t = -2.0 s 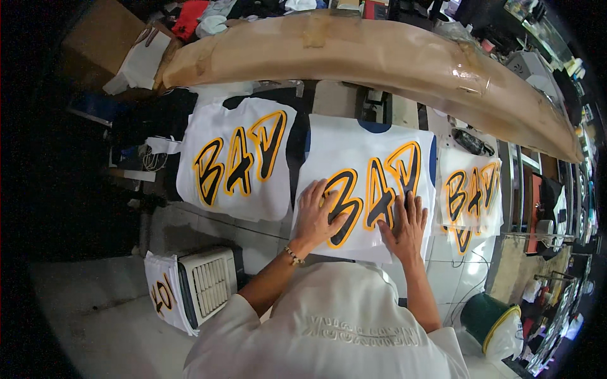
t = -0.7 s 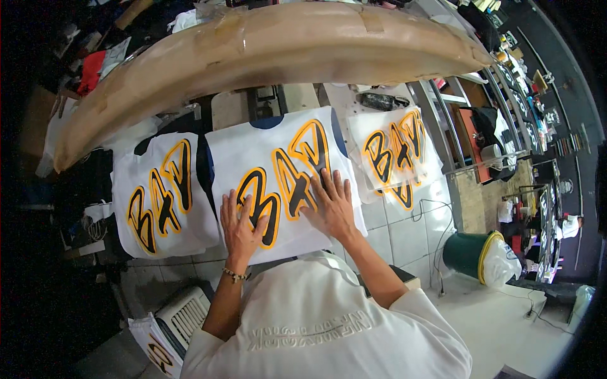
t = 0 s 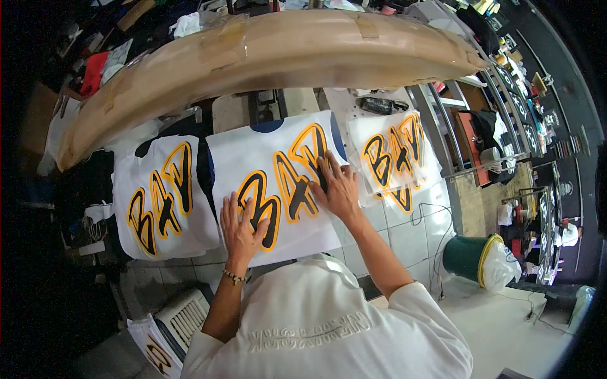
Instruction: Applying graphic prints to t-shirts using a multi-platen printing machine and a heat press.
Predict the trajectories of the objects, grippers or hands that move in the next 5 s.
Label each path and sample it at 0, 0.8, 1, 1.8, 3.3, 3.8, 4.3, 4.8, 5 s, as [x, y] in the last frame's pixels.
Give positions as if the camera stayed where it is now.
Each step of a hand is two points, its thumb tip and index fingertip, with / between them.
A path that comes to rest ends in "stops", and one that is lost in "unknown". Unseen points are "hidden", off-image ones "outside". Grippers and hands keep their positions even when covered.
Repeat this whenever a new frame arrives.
left hand: [267, 218]/[250, 196] [263, 218]/[247, 197] [263, 219]/[247, 198] [270, 218]/[254, 196] [267, 222]/[253, 195] [267, 228]/[252, 196] [265, 230]/[247, 202] [270, 239]/[251, 201] [267, 240]/[247, 200]
right hand: [311, 183]/[323, 156] [319, 163]/[328, 138] [320, 163]/[329, 138] [327, 161]/[336, 136] [329, 159]/[336, 134] [327, 160]/[335, 135] [326, 162]/[329, 143] [340, 196]/[333, 141] [339, 196]/[331, 140]

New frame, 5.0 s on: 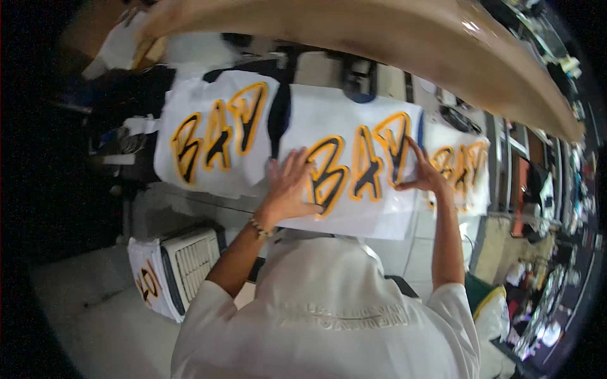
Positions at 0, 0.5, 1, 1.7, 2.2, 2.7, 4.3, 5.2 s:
left hand: [316, 207]/[312, 161] [313, 207]/[311, 162] [314, 209]/[309, 163] [312, 209]/[309, 164] [323, 187]/[317, 159] [320, 171]/[316, 151] [373, 135]/[378, 116] [343, 174]/[348, 149]
right hand: [399, 190]/[409, 135] [397, 190]/[407, 134] [397, 161]/[397, 137] [357, 173]/[382, 137] [362, 176]/[383, 139] [364, 178]/[381, 136] [357, 177]/[375, 136] [390, 194]/[400, 176]

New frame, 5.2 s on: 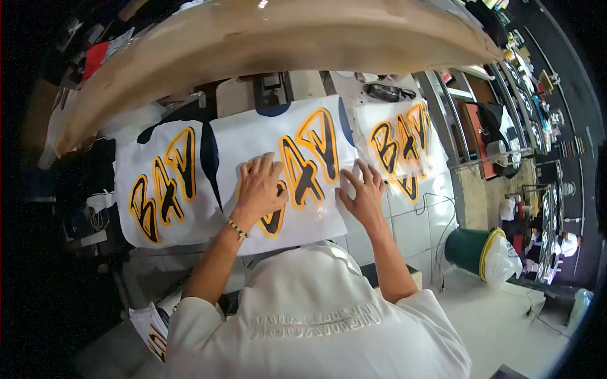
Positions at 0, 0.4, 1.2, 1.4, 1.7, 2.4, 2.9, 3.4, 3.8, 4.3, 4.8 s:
clear transfer film with black and orange BAD graphic: [300, 173] [300, 175] [300, 172] [301, 171] [302, 174] [300, 173] [302, 173] [308, 173] [309, 171] [313, 173] [300, 174]
left hand: [285, 188]/[281, 163] [284, 190]/[281, 165] [222, 212]/[226, 212] [224, 211]/[224, 209] [246, 212]/[233, 199] [258, 215]/[248, 198] [267, 216]/[256, 199] [201, 199]/[182, 190] [183, 198]/[161, 187] [185, 212]/[177, 206] [165, 217]/[163, 216]
right hand: [338, 190]/[342, 170] [346, 191]/[353, 172] [378, 186]/[368, 188] [375, 187]/[368, 189] [366, 186]/[376, 174] [336, 188]/[344, 163] [344, 186]/[349, 159] [350, 189]/[348, 158] [351, 188]/[352, 156] [346, 189]/[360, 160] [353, 210]/[361, 210]

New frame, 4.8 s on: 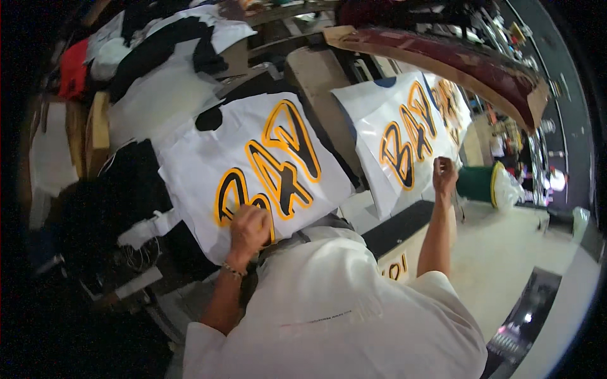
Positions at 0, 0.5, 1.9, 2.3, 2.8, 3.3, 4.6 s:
clear transfer film with black and orange BAD graphic: [415, 135] [414, 135] [412, 137] [404, 133] stops
left hand: [266, 214]/[264, 214] [211, 173]/[210, 166] [266, 168]/[260, 161] [352, 175]/[341, 167] [367, 169]/[355, 156] [364, 172]/[355, 158] [364, 174]/[355, 159]
right hand: [435, 158]/[439, 156] [351, 248]/[353, 243] [443, 153]/[443, 151] [426, 114]/[427, 105] [419, 111]/[415, 100] stops

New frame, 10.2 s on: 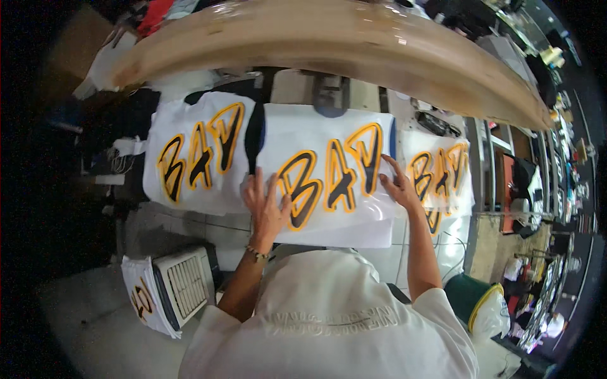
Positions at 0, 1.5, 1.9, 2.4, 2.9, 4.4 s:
left hand: [287, 193]/[277, 172] [291, 200]/[278, 173] [291, 202]/[278, 174] [290, 202]/[280, 173] [287, 201]/[278, 173] [316, 187]/[311, 163]
right hand: [382, 176]/[386, 156] [380, 177]/[385, 156] [379, 180]/[385, 160] [381, 179]/[386, 158] [379, 180]/[384, 159] [378, 158]/[391, 138]

